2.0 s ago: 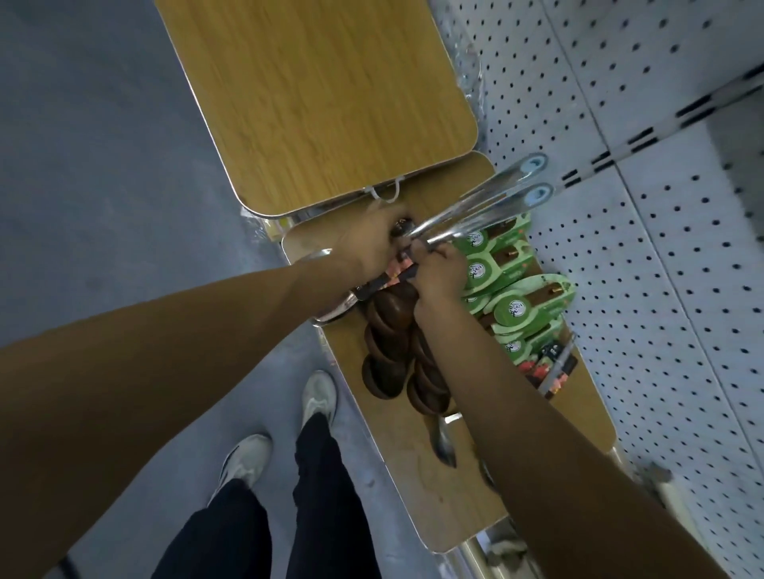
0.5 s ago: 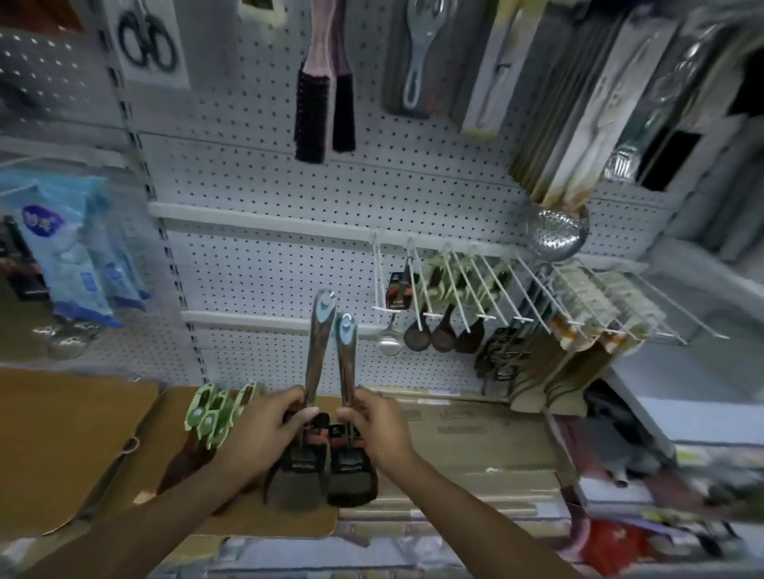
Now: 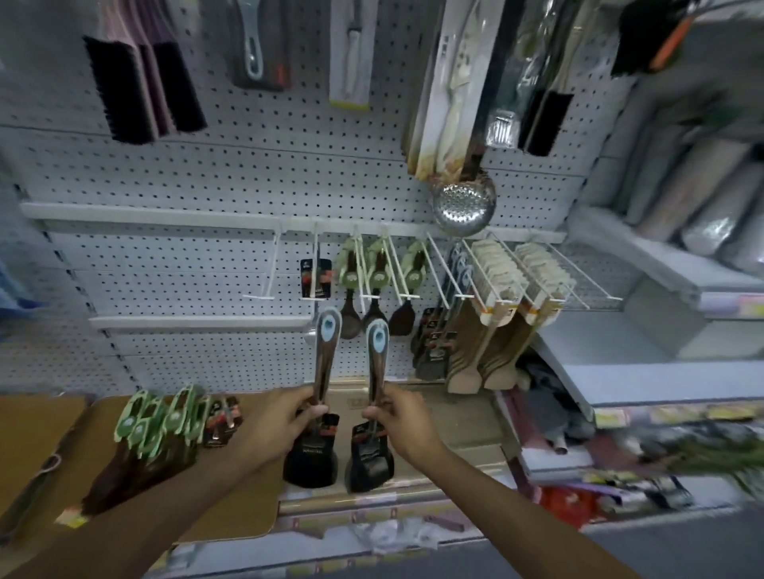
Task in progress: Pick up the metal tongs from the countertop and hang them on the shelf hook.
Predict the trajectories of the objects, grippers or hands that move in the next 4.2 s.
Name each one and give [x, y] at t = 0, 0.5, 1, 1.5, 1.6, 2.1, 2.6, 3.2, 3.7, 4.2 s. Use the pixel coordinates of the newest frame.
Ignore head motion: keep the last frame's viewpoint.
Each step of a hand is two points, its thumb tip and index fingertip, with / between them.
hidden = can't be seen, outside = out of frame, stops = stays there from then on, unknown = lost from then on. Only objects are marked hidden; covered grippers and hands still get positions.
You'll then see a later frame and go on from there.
metal spatula with blue-tipped handle: [319, 400] [404, 388] [438, 386] [441, 384] [441, 383] [446, 378] [462, 374] [477, 373] [467, 360] [462, 328]
metal spatula with blue-tipped handle: [374, 406] [462, 396] [482, 379] [473, 362] [470, 360] [466, 337] hidden hidden hidden hidden
left hand: [328, 407]/[323, 413] [413, 391]/[402, 397] [446, 391]/[435, 395] [450, 389]/[432, 397] [450, 389]/[431, 396] [460, 382]/[437, 391] [464, 381]/[456, 385] [478, 375]/[474, 379] [470, 365]/[464, 369] [450, 353]/[444, 333]
right hand: [365, 409]/[368, 406] [463, 383]/[461, 386] [482, 368]/[482, 373] [470, 343]/[469, 350] [469, 339]/[468, 346] [461, 332]/[466, 331] [471, 353]/[469, 346] [481, 329]/[479, 338] [469, 325]/[473, 326] [475, 353]/[467, 339]

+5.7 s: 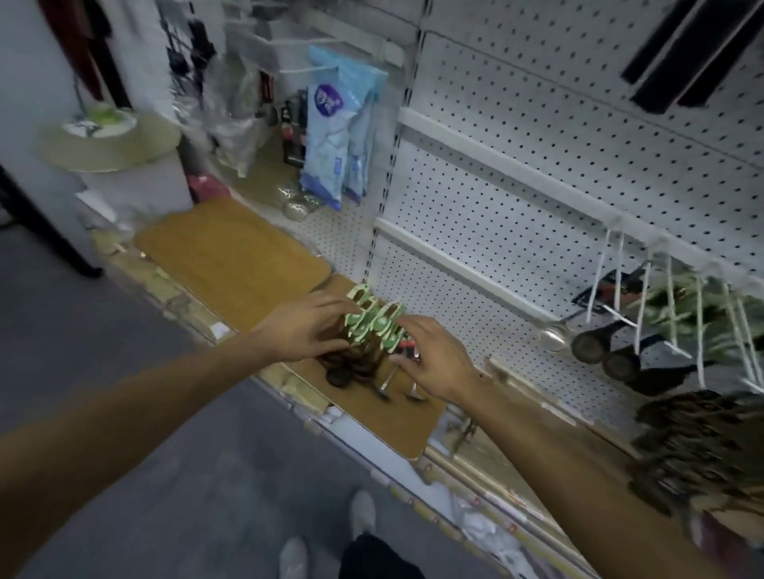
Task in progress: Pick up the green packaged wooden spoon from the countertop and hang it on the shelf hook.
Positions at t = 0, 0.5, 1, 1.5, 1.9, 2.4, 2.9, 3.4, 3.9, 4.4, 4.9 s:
wooden spatula with green card: hidden [338, 303] [342, 314] [339, 318] [334, 315] [331, 301] [339, 279] [385, 289] [499, 370] [670, 467] [721, 487]
wooden spatula with green card: hidden hidden [351, 319] [348, 320] [341, 317] [340, 304] [351, 278] [403, 294] [541, 386] [708, 505] [750, 515]
left hand: [351, 341]/[359, 308] [318, 322]/[322, 307] [333, 327]/[335, 319] [332, 329]/[336, 323] [331, 328]/[333, 323] [324, 319]/[326, 308] [338, 287]/[335, 280] [390, 301]/[385, 281] [507, 389]/[515, 371] [683, 491]/[698, 472] [737, 511]/[752, 492]
right hand: [389, 353]/[394, 316] [350, 325]/[353, 314] [345, 324]/[346, 329] [341, 323]/[348, 321] [333, 319]/[351, 316] [336, 307]/[340, 307] [345, 286]/[350, 282] [395, 298]/[400, 289] [532, 387]/[542, 375] [691, 508]/[694, 491] [726, 510]/[732, 503]

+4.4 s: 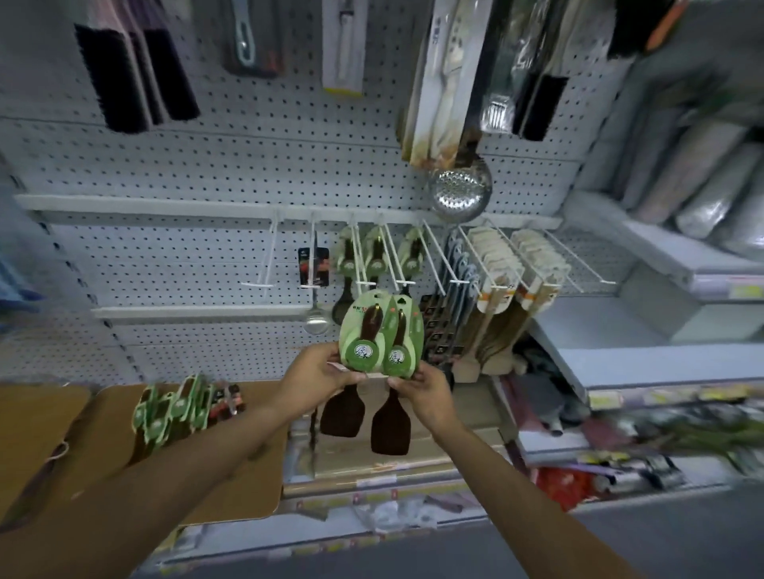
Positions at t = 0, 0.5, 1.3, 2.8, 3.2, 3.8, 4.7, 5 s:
wooden spatula with green card: [358, 368] [399, 359] [400, 362] [424, 368] [419, 365] [416, 339] [413, 294] [413, 294]
wooden spatula with green card: [398, 375] [434, 362] [423, 319] [420, 276] [420, 276] [420, 276] hidden hidden
left hand: [364, 379]/[366, 360] [411, 367]/[411, 348] [411, 369]/[408, 353] [435, 372]/[436, 358] [428, 372]/[429, 364] [424, 342]/[421, 339] [382, 337]/[382, 318] [333, 346]/[333, 326]
right hand: [391, 385]/[392, 371] [427, 369]/[426, 361] [418, 325]/[415, 327] [435, 335]/[435, 329] [431, 333]/[432, 328] [428, 306]/[428, 308] [404, 328]/[405, 317] [378, 334]/[369, 314]

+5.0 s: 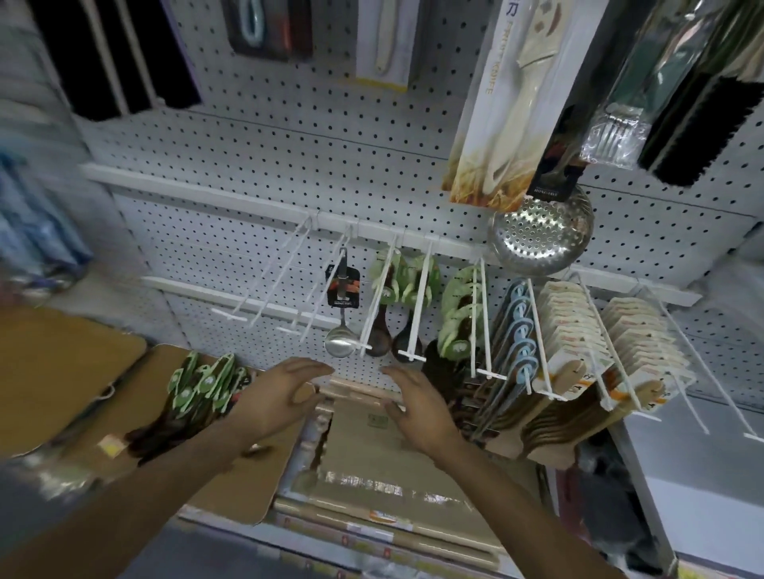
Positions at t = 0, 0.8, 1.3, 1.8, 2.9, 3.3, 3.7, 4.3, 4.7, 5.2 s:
wooden spoon with green card: hidden hidden [76, 382] [158, 394] [100, 358] [66, 348] [115, 378] [275, 413] [321, 421] [322, 431]
wooden spoon with green card: hidden hidden [114, 380] [191, 390] [145, 358] [139, 344] [207, 394] [350, 436] [390, 446] [396, 441]
left hand: [324, 395]/[334, 369] [75, 404]/[96, 366] [53, 422]/[69, 393] [147, 410]/[147, 402] [97, 377]/[82, 375] [64, 379]/[57, 373] [106, 401]/[105, 395] [269, 434]/[271, 422] [317, 439]/[319, 426] [323, 446]/[327, 435]
right hand: [382, 395]/[381, 365] [124, 401]/[130, 362] [112, 406]/[127, 381] [181, 404]/[188, 414] [126, 373]/[138, 364] [109, 356]/[119, 351] [181, 408]/[197, 390] [330, 447]/[339, 430] [377, 461]/[378, 444] [384, 454]/[384, 440]

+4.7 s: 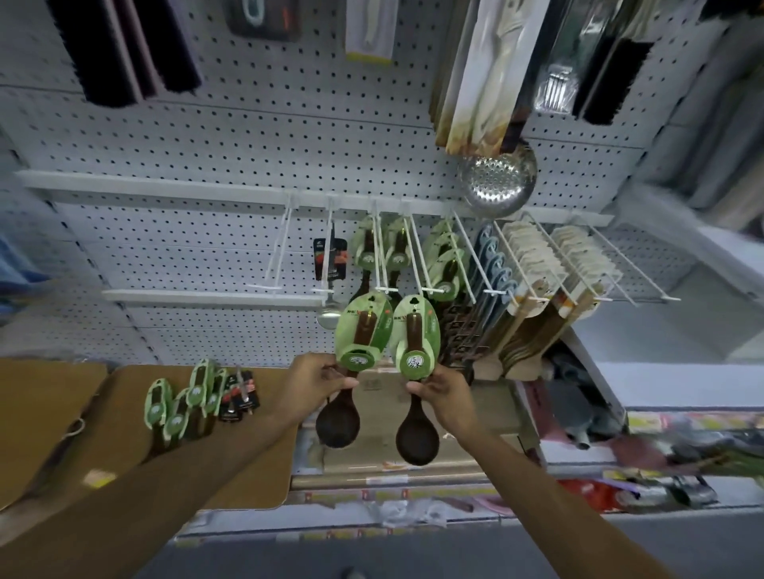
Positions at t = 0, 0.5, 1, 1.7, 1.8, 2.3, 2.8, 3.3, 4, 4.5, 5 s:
wooden spoon with green card: [353, 371] [355, 379] [358, 378] [352, 391] [352, 394] [365, 392] [370, 390] [372, 363] [369, 316] [368, 278] [368, 278]
wooden spoon with green card: [415, 378] [416, 375] [410, 359] [402, 306] [401, 302] [398, 276] stops
left hand: [356, 385]/[353, 375] [362, 389]/[363, 381] [367, 387]/[369, 378] [363, 398]/[366, 391] [363, 400]/[365, 393] [374, 401]/[377, 395] [379, 398]/[372, 400] [380, 368]/[378, 365] [376, 325]/[369, 324] [353, 328]/[342, 310] [273, 367]/[274, 338]
right hand: [408, 392]/[407, 377] [411, 387]/[410, 374] [404, 368]/[403, 355] [398, 315]/[399, 314] [399, 316]/[405, 315] [391, 383]/[383, 356] [380, 359]/[377, 350] [381, 330]/[377, 324] [373, 279]/[376, 281] [375, 310]/[379, 299] [315, 352]/[303, 329]

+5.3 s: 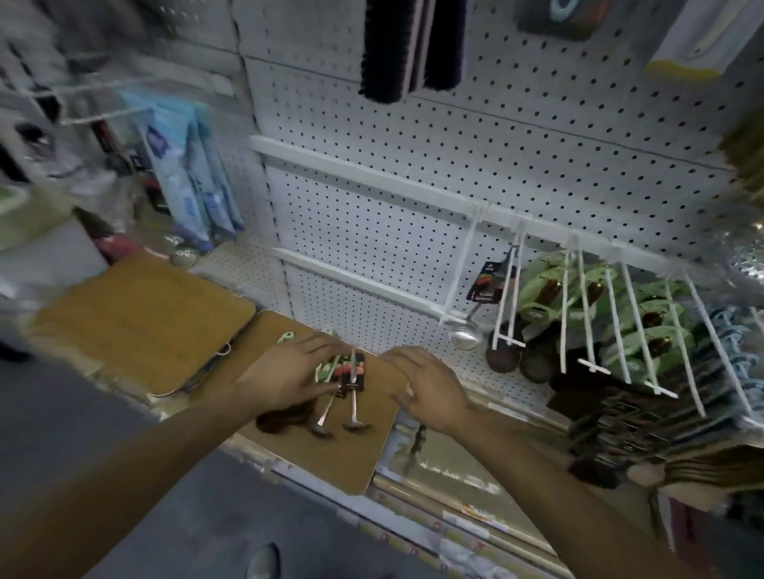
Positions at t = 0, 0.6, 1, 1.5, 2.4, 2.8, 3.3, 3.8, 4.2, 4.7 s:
wooden spoon with green card: [277, 372] [277, 372] [277, 372] [272, 371] [276, 343] [308, 363] [406, 408] [475, 439] [495, 454] [503, 436]
wooden spoon with green card: [311, 369] [311, 369] [311, 369] [305, 367] [322, 342] [357, 357] [455, 423] [534, 457] [560, 466] [564, 437]
left hand: [339, 386]/[346, 350] [247, 399]/[257, 374] [267, 386]/[265, 373] [272, 383]/[271, 378] [276, 351]/[275, 342] [309, 365]/[311, 360] [409, 420]/[411, 404] [484, 454]/[484, 435] [503, 467]/[505, 452] [512, 448]/[511, 432]
right hand: [389, 388]/[381, 353] [292, 393]/[300, 370] [293, 384]/[300, 385] [295, 384]/[302, 383] [311, 359]/[318, 343] [349, 370]/[359, 355] [447, 431]/[455, 409] [532, 472]/[549, 440] [561, 481]/[568, 452] [563, 447]/[566, 429]

